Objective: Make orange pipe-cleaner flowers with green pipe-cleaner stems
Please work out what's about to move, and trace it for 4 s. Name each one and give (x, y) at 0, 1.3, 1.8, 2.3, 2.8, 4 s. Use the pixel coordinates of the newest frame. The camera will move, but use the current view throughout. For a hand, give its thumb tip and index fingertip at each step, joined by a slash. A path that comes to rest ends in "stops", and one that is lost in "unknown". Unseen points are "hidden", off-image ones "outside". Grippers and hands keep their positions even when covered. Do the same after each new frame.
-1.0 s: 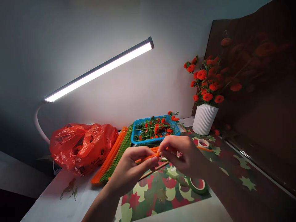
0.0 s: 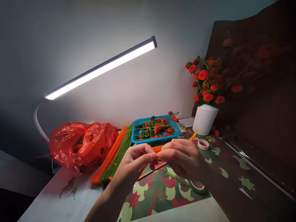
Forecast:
long orange pipe cleaner: (156, 155) (162, 152) (160, 159) (163, 154) (159, 150) (160, 152)
left hand: (156, 153)/(155, 163) (154, 156)/(161, 156) (160, 159)/(155, 170) (158, 159)/(161, 159) (158, 154)/(156, 156) (159, 156)/(158, 161)
right hand: (165, 155)/(160, 162) (167, 154)/(170, 160) (167, 154)/(166, 162) (165, 153)/(169, 162) (164, 149)/(165, 156) (165, 150)/(165, 158)

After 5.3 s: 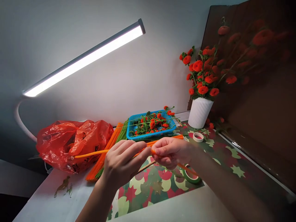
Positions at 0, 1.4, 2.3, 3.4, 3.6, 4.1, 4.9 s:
long orange pipe cleaner: (152, 151) (153, 148) (152, 147) (155, 146) (154, 151) (155, 164) (153, 151)
left hand: (144, 153)/(151, 153) (151, 151)/(150, 155) (152, 145)/(148, 153) (153, 148)/(153, 152) (154, 151)/(153, 157) (155, 166)/(152, 170) (152, 150)/(152, 156)
right hand: (155, 151)/(156, 161) (156, 149)/(162, 157) (157, 145)/(159, 153) (159, 148)/(167, 155) (158, 151)/(164, 158) (158, 162)/(163, 170) (158, 147)/(165, 155)

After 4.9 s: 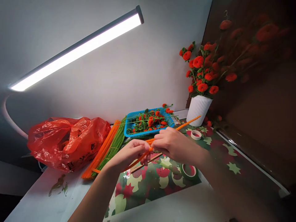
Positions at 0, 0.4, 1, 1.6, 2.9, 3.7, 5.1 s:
long orange pipe cleaner: (151, 149) (150, 133) (148, 136) (147, 139) (154, 135) (160, 132) (156, 134)
thin wooden stick: (147, 163) (147, 163) (147, 163) (147, 163) (147, 163) (147, 163) (140, 114)
left hand: (150, 148)/(149, 154) (148, 139)/(147, 141) (148, 138)/(148, 136) (148, 138)/(147, 139) (113, 122)/(118, 128) (145, 160)/(146, 154) (137, 129)/(136, 131)
right hand: (156, 145)/(163, 153) (154, 135)/(152, 137) (151, 138)/(151, 143) (150, 141)/(154, 148) (162, 137)/(167, 145) (160, 127)/(160, 133) (160, 135)/(164, 140)

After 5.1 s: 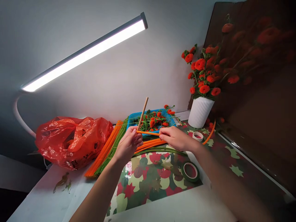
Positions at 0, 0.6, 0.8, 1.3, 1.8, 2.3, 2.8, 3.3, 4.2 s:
long orange pipe cleaner: (157, 134) (157, 134) (157, 135) (158, 137) (160, 141) (152, 143) (147, 142) (157, 149) (149, 136)
thin wooden stick: (142, 115) (142, 113) (142, 113) (150, 124) (168, 160) (148, 142) (152, 120) (172, 160) (154, 124)
left hand: (139, 129)/(138, 131) (139, 128)/(138, 131) (138, 128)/(138, 131) (139, 136)/(138, 138) (153, 152)/(149, 155) (150, 139)/(147, 140) (141, 131)/(138, 132) (151, 152)/(151, 153) (147, 134)/(146, 142)
right hand: (161, 135)/(165, 140) (160, 137)/(163, 141) (160, 137)/(163, 141) (161, 137)/(165, 141) (162, 137)/(164, 143) (157, 144)/(160, 153) (153, 148)/(150, 152) (160, 143)/(157, 143) (153, 140)/(149, 140)

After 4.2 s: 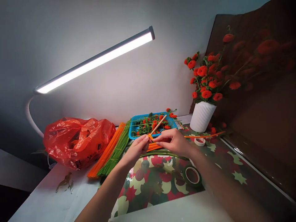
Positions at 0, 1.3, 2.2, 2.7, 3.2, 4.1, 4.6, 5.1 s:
long orange pipe cleaner: (152, 139) (153, 137) (155, 139) (156, 140) (159, 142) (157, 142) (155, 135) (161, 147)
thin wooden stick: (157, 126) (160, 129) (160, 136) (160, 136) (170, 134) (161, 137) (164, 128) (173, 140)
left hand: (150, 136)/(148, 145) (151, 139)/(152, 146) (154, 142)/(152, 152) (154, 143)/(152, 150) (155, 144)/(158, 152) (155, 144)/(151, 154) (153, 139)/(152, 148) (158, 147)/(150, 159)
right hand: (156, 142)/(152, 142) (158, 139)/(157, 142) (160, 139)/(158, 140) (160, 138)/(157, 139) (163, 143)/(163, 143) (161, 137)/(162, 140) (161, 138)/(159, 136) (165, 150)/(166, 148)

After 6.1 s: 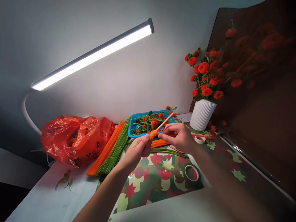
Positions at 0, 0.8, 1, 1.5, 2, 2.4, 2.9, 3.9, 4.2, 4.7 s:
long orange pipe cleaner: (154, 134) (155, 136) (153, 132) (160, 153) (154, 133) (159, 151) (151, 129) (157, 139) (158, 149) (155, 147)
thin wooden stick: (161, 125) (158, 134) (160, 125) (169, 153) (161, 128) (168, 151) (157, 126) (164, 135) (168, 147) (161, 146)
left hand: (150, 134)/(145, 147) (153, 137)/(146, 148) (149, 133)/(143, 145) (156, 153)/(144, 160) (149, 135)/(143, 146) (155, 151)/(144, 159) (147, 132)/(141, 143) (150, 139)/(143, 149) (152, 147)/(142, 157) (151, 147)/(139, 154)
right hand: (158, 135)/(162, 140) (160, 136)/(160, 139) (159, 133)/(159, 135) (162, 146)/(166, 146) (161, 135)/(162, 138) (163, 148)/(165, 146) (159, 132)/(154, 131) unknown

